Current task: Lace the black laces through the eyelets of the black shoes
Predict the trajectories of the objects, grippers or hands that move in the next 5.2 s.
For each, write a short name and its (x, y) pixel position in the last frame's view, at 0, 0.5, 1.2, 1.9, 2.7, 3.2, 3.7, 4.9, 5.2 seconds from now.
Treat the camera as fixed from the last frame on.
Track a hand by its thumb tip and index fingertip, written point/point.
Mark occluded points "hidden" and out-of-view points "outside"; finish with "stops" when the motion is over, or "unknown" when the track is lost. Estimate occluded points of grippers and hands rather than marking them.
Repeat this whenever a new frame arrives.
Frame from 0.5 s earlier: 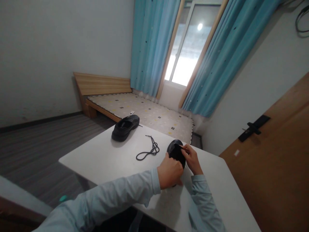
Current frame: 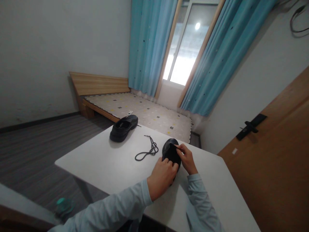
black shoe: (170, 159) (172, 159) (168, 160) (167, 163) stops
left hand: (174, 179)/(174, 169) (173, 185)/(170, 171) (172, 182)/(170, 170) (151, 132)/(154, 130) (148, 137)/(148, 137) (152, 130)/(151, 130) (159, 135)/(158, 134) (162, 143)/(164, 143) (162, 142)/(164, 142)
right hand: (176, 149)/(176, 149) (177, 150)/(175, 149) (174, 150)/(171, 147) (175, 150)/(171, 146) (175, 151)/(169, 146) (175, 150)/(169, 146) (175, 153)/(168, 149) (169, 154)/(166, 145) (169, 154)/(166, 146)

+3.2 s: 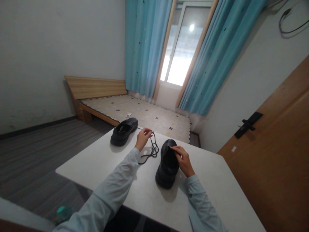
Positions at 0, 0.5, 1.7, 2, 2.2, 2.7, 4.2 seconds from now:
black shoelace: (153, 149) (152, 151) (155, 152) (155, 152) (155, 153) (157, 151) (151, 142)
left hand: (152, 132)/(151, 132) (159, 137)/(159, 136) (163, 144)/(164, 144) (163, 144)/(165, 144) (163, 144)/(165, 144) (165, 144)/(165, 142) (165, 143)/(167, 142)
right hand: (175, 152)/(170, 147) (176, 154)/(169, 151) (170, 155)/(166, 146) (170, 155)/(166, 147) (169, 155)/(166, 147) (170, 153)/(169, 143) (169, 148)/(168, 147)

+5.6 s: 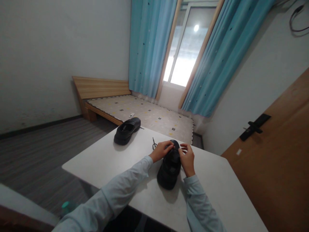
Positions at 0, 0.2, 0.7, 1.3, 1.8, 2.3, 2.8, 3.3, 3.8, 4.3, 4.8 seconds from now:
black shoelace: (154, 145) (154, 145) (154, 145) (154, 146) (154, 146) (155, 155) (156, 152) (156, 152) (163, 146) (151, 147) (150, 147)
left hand: (173, 146)/(175, 147) (175, 148)/(175, 149) (178, 150)/(176, 149) (178, 150)/(177, 151) (178, 150)/(177, 151) (177, 145)/(177, 144) (155, 141)/(150, 139) (157, 138)/(157, 137) (174, 144)/(174, 144) (176, 148)/(179, 146) (179, 148)/(179, 147)
right hand: (179, 148)/(180, 146) (181, 149)/(182, 147) (184, 152)/(184, 150) (183, 151)/(183, 150) (181, 150)/(182, 154) (183, 150)/(185, 153) (189, 147)/(189, 150) (195, 144)/(195, 147) (185, 145)/(184, 147) (183, 145)/(183, 146) (181, 146)/(181, 147)

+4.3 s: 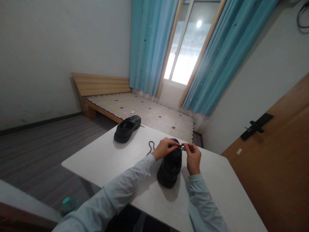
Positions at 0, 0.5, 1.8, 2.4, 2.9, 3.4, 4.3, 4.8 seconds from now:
black shoelace: (152, 146) (151, 145) (151, 146) (151, 146) (151, 145) (175, 135) (188, 122) (196, 115)
left hand: (177, 147)/(180, 145) (180, 147)/(180, 146) (180, 148)/(179, 147) (179, 147)/(179, 147) (178, 143)/(178, 143) (175, 128)/(173, 128) (202, 89)/(199, 89) (226, 73)/(221, 75)
right hand: (185, 144)/(184, 145) (183, 145)/(183, 146) (180, 146)/(180, 146) (174, 151)/(177, 141) (170, 154)/(177, 142) (170, 153)/(179, 144) (171, 154)/(179, 144) unknown

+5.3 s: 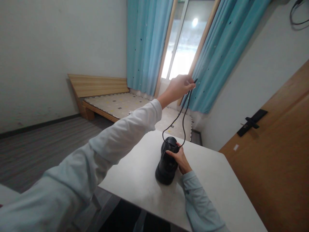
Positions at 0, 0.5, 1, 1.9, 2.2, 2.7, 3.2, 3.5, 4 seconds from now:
black shoelace: (182, 119) (167, 136) (157, 145) (157, 145) (157, 146) (143, 144) stops
left hand: (193, 86)/(193, 86) (170, 121)/(170, 122) (167, 137)/(167, 137) (162, 140)/(164, 141) (164, 141)/(164, 142) stops
right hand: (168, 151)/(176, 142) (168, 151)/(176, 142) (167, 150)/(178, 140) (170, 148)/(170, 144) stops

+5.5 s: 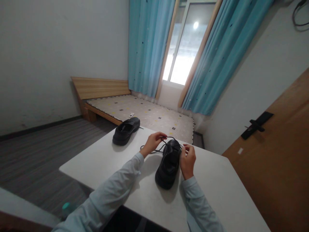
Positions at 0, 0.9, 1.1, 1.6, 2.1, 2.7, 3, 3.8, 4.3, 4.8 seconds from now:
black shoelace: (164, 143) (186, 148) (186, 151) (187, 150) (188, 149) (179, 151) (180, 157) (180, 155) (146, 150) (160, 150)
left hand: (164, 139)/(166, 137) (175, 152)/(173, 142) (175, 153)/(174, 141) (171, 155)/(175, 142) (170, 155)/(176, 147) (170, 155)/(175, 153) (172, 156)/(175, 151) (173, 155)/(175, 152) (174, 153)/(175, 152) (165, 132)/(164, 136)
right hand: (185, 147)/(184, 148) (207, 141)/(210, 141) (199, 141)/(201, 142) (210, 139)/(212, 142) (207, 136)/(206, 137) (179, 151)/(178, 149) (176, 150)/(176, 148) (174, 151)/(174, 148) (173, 156)/(176, 142) (175, 157)/(177, 144)

